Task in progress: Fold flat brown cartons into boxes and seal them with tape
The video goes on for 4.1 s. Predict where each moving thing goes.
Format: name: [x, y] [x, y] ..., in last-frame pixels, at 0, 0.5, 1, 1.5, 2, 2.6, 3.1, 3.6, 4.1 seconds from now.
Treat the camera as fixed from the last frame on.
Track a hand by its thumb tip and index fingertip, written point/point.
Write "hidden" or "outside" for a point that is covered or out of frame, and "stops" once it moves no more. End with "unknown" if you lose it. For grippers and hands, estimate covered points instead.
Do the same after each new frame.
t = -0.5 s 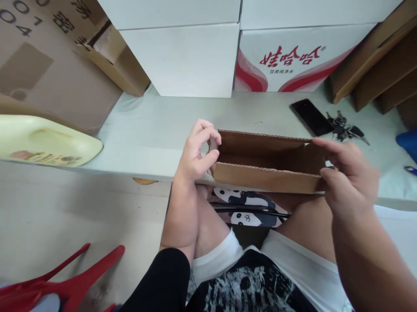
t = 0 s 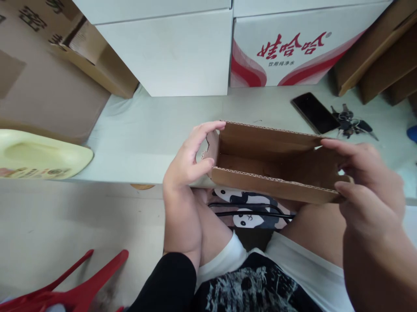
brown cardboard carton: [274, 163] [273, 161] [276, 165] [272, 158] [270, 158] [266, 163] [261, 162] [260, 159] [264, 156]
left hand: [216, 160]/[227, 128] [222, 180]/[233, 125] [222, 176]/[236, 144] [221, 181]/[237, 143] [213, 138]/[238, 140] [228, 155]/[221, 141] [228, 194]/[237, 151] [222, 190]/[231, 153] [229, 180]/[234, 145]

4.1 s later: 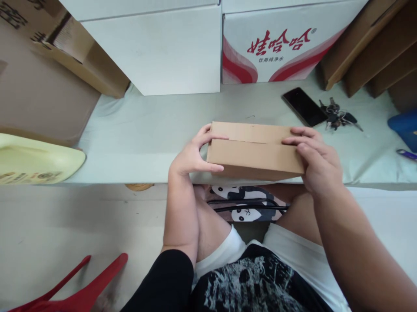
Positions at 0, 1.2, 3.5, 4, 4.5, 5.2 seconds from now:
brown cardboard carton: [257, 150] [250, 139] [289, 154] [294, 146] [280, 156] [290, 159]
white utility knife: hidden [292, 166] hidden outside [364, 150] [343, 163]
left hand: [224, 174]/[227, 141] [208, 152]/[208, 128] [229, 133]/[243, 147] [230, 135]/[238, 150] [231, 142]/[226, 152] [272, 152]/[271, 146]

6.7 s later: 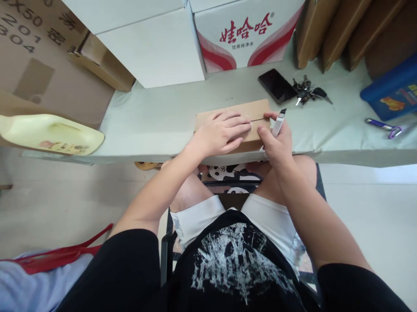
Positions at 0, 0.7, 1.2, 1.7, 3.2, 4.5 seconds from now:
white utility knife: [277, 127] [290, 138] [292, 147] [311, 118] [282, 117] [301, 125]
left hand: [239, 138]/[252, 127] [237, 150]/[252, 126] [238, 149]/[252, 127] [238, 146]/[252, 126] stops
right hand: [257, 127]/[262, 117] [289, 124]/[279, 119] [290, 147]/[300, 131] [293, 104]/[281, 115] [263, 109]/[261, 121] [286, 116]/[287, 123]

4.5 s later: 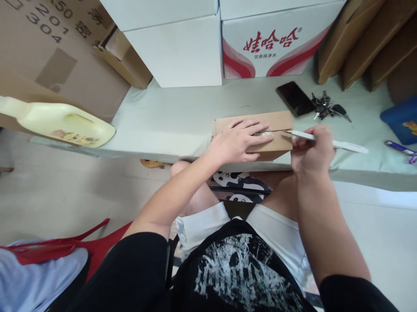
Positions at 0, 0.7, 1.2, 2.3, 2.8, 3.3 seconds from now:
left hand: [256, 154]/[272, 138] [256, 153]/[272, 135] [256, 154]/[271, 136] [256, 153]/[267, 134] [216, 138]/[214, 134] [220, 155]/[221, 148]

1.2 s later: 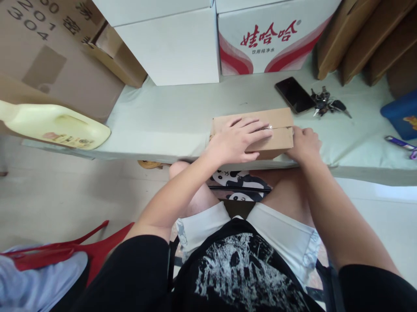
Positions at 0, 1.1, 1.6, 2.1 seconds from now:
left hand: [255, 153]/[271, 135] [255, 152]/[267, 133] [214, 138]/[212, 133] [219, 155]/[220, 148]
right hand: [286, 141]/[289, 132] [280, 128]/[267, 125] [286, 126]/[280, 119] unknown

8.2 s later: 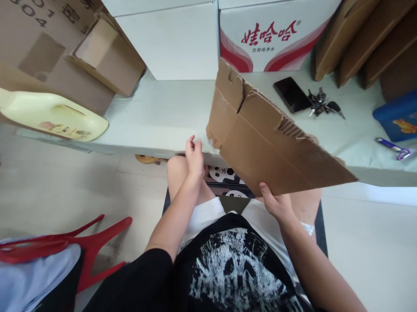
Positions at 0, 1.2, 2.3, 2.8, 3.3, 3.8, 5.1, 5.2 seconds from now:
brown cardboard carton: [270, 143] [364, 66] outside [358, 3] [355, 1] [355, 1] hidden hidden
left hand: [198, 136]/[197, 136] [281, 126]/[278, 117] [317, 93]/[311, 88] [307, 95]/[302, 93] [304, 74]/[306, 72] [215, 88]/[219, 90] [90, 86]/[81, 88] [93, 86]/[83, 89]
right hand: [260, 182]/[257, 176] [309, 117]/[303, 120] [334, 52]/[332, 50] [308, 63]/[312, 65] unknown

